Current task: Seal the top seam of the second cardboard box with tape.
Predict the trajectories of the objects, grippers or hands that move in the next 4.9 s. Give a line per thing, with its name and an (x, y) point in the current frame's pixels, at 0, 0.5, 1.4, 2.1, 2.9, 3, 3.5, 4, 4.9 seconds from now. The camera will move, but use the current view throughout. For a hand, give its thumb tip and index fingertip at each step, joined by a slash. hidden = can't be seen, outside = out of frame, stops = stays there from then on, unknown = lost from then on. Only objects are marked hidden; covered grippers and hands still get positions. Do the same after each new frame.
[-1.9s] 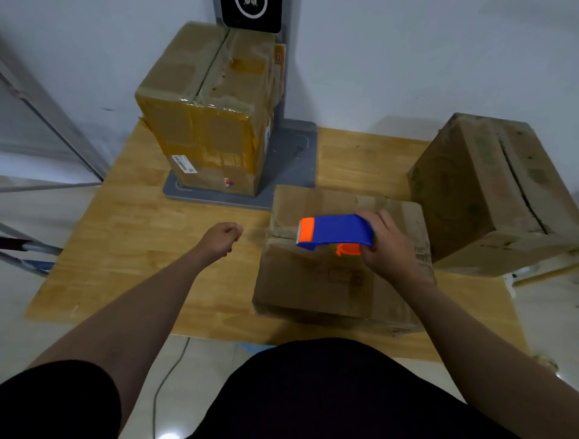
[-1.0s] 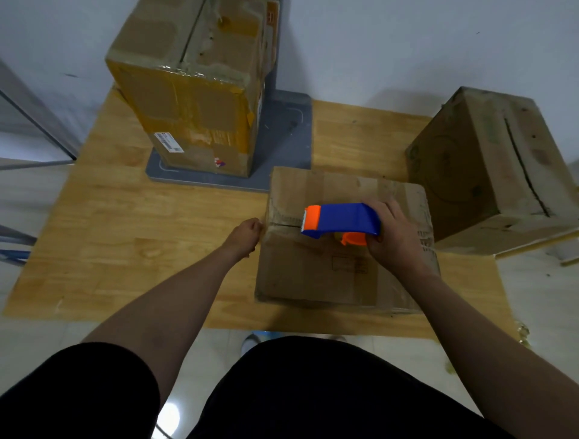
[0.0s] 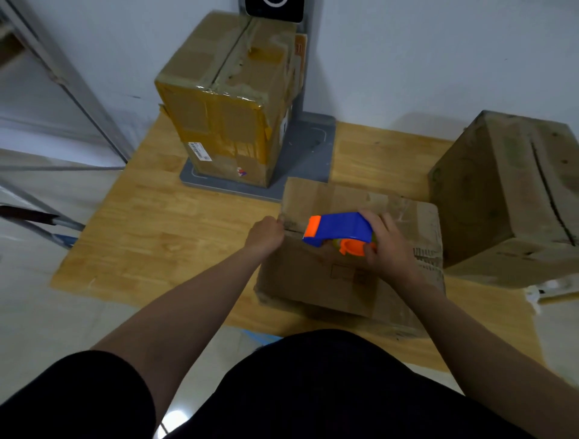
brown cardboard box: (353, 257) (355, 257) (330, 252) (337, 254) (332, 254) (327, 254) (318, 252) stops
blue and orange tape dispenser: (340, 230) (347, 231) (369, 232) (368, 232) (363, 232) (358, 232) (351, 232) (361, 233) (393, 241)
left hand: (280, 216)/(278, 232) (281, 217)/(272, 235) (257, 211)/(247, 228) (301, 248)/(290, 222) (297, 243)/(272, 217) (293, 243)/(268, 216) (318, 254)/(304, 223) (319, 253)/(301, 222) (349, 262)/(336, 232)
right hand: (366, 245)/(359, 209) (374, 246)/(360, 209) (389, 236)/(380, 207) (381, 241)/(380, 209) (380, 239)/(374, 208) (378, 237)/(370, 208) (376, 242)/(361, 209) (375, 242)/(371, 210) (401, 253)/(402, 220)

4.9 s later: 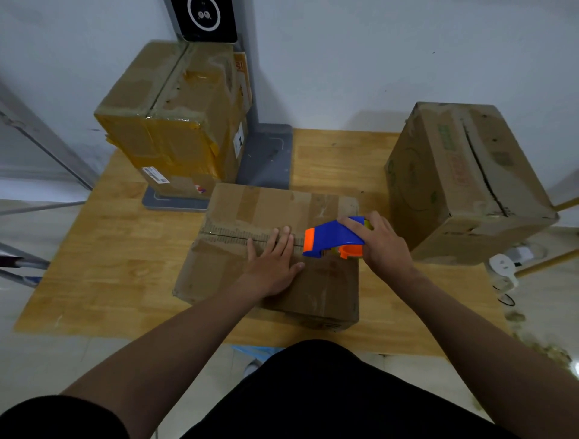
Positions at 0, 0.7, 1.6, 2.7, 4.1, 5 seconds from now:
brown cardboard box: (274, 253) (243, 254) (230, 250) (232, 249) (239, 245) (243, 246)
blue and orange tape dispenser: (337, 236) (299, 236) (319, 233) (334, 239) (366, 244) (385, 254)
left hand: (303, 261)/(290, 234) (269, 263)/(258, 234) (269, 259)/(254, 231) (320, 269)/(290, 231) (312, 260)/(307, 229) (314, 263)/(307, 228)
right hand: (347, 246)/(343, 215) (310, 248)/(304, 215) (341, 240)/(330, 210) (352, 252)/(345, 219) (385, 257)/(375, 224) (398, 262)/(386, 236)

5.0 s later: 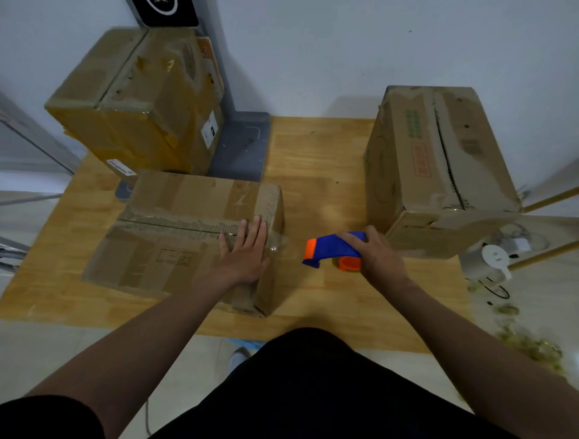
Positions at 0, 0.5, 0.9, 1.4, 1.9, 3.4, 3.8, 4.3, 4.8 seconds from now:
brown cardboard box: (192, 240) (193, 238) (196, 236) (209, 234) (210, 235) (213, 238) (209, 241) stops
blue and orange tape dispenser: (337, 249) (316, 251) (339, 270) (335, 268) (344, 271) stops
left hand: (267, 258)/(262, 222) (268, 258)/(262, 223) (268, 256)/(261, 221) (295, 250)/(278, 214) (279, 233)/(269, 206) (198, 241)/(170, 223) (182, 246)/(180, 226) (184, 249)/(184, 227) (166, 247)/(169, 227)
right hand: (352, 257)/(340, 230) (332, 254)/(318, 230) (363, 273)/(351, 252) (361, 263)/(358, 244) (312, 219)/(312, 221) (273, 220)/(284, 233) (259, 221)/(264, 210) (222, 241)/(236, 224) (175, 244)/(189, 231)

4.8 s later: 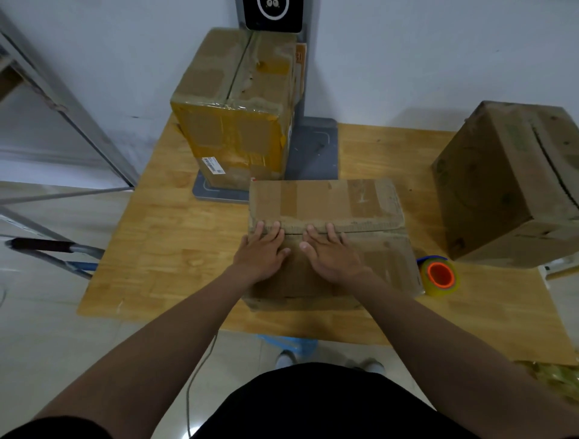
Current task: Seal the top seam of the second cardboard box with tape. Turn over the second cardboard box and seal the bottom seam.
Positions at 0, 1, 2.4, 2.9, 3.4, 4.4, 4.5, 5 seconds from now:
brown cardboard box: (327, 243) (328, 244) (346, 294) (349, 271) (365, 226) (371, 198) (370, 198) (374, 202)
blue and orange tape dispenser: (436, 272) (436, 272) (436, 272) (436, 272) (436, 272) (439, 292) (440, 295) (475, 281)
left hand: (288, 246)/(282, 227) (273, 241)/(254, 216) (327, 383)/(361, 345) (330, 322)/(303, 283) (339, 268)/(326, 234) (385, 263)/(394, 230) (385, 263)/(393, 230) (407, 264)/(400, 234)
right hand: (304, 243)/(305, 232) (376, 235)/(399, 223) (427, 330)/(418, 290) (424, 329)/(424, 290) (414, 286)/(421, 256) (458, 280)/(438, 261) (462, 282)/(439, 261) (507, 292)/(498, 266)

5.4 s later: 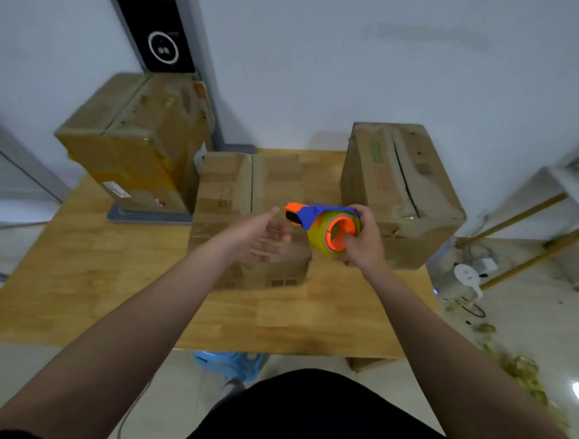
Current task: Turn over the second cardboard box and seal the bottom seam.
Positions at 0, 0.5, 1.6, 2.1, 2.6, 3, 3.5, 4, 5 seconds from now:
blue and orange tape dispenser: (327, 226) (279, 200) (241, 225) (240, 227) (275, 252) (274, 256) (268, 256) (261, 254) (262, 255)
left hand: (278, 210)/(289, 233) (235, 193)/(247, 205) (208, 248)/(205, 246) (199, 226)/(200, 228) (165, 262)/(168, 267) (171, 259)/(175, 261) (180, 260)/(183, 260) (181, 259)/(176, 251) (233, 268)/(232, 223)
right hand: (346, 238)/(345, 210) (302, 211)/(303, 186) (272, 228)/(249, 203) (277, 235)/(248, 205) (298, 259)/(280, 234) (300, 261)/(277, 239) (295, 257)/(268, 240) (278, 254)/(264, 238) (281, 256)/(260, 240)

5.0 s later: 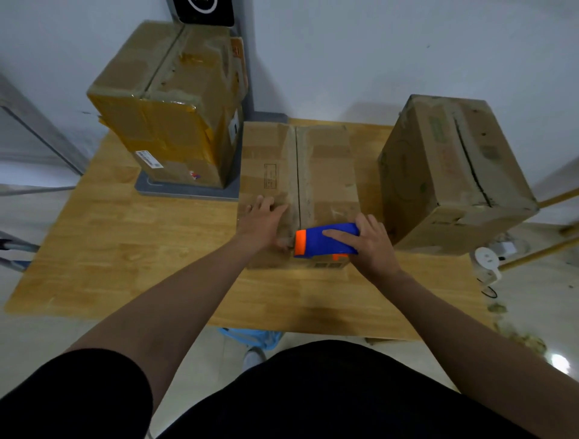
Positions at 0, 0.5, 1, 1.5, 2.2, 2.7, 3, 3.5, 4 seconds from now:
blue and orange tape dispenser: (327, 242) (328, 242) (327, 242) (330, 241) (346, 251) (375, 238) (372, 235) (374, 233) (361, 234)
left hand: (288, 252)/(284, 203) (229, 249)/(264, 217) (267, 249)/(271, 210) (294, 248)/(284, 197) (291, 251)/(284, 198) (293, 249)/(286, 198) (295, 248)/(286, 198) (327, 249)/(323, 197) (308, 247)/(310, 196)
right hand: (345, 243)/(326, 226) (345, 245)/(327, 227) (345, 244)/(327, 225) (347, 243)/(330, 226) (369, 257)/(349, 238) (394, 244)/(379, 224) (390, 240)/(372, 223) (394, 236)/(376, 221) (377, 237)/(360, 223)

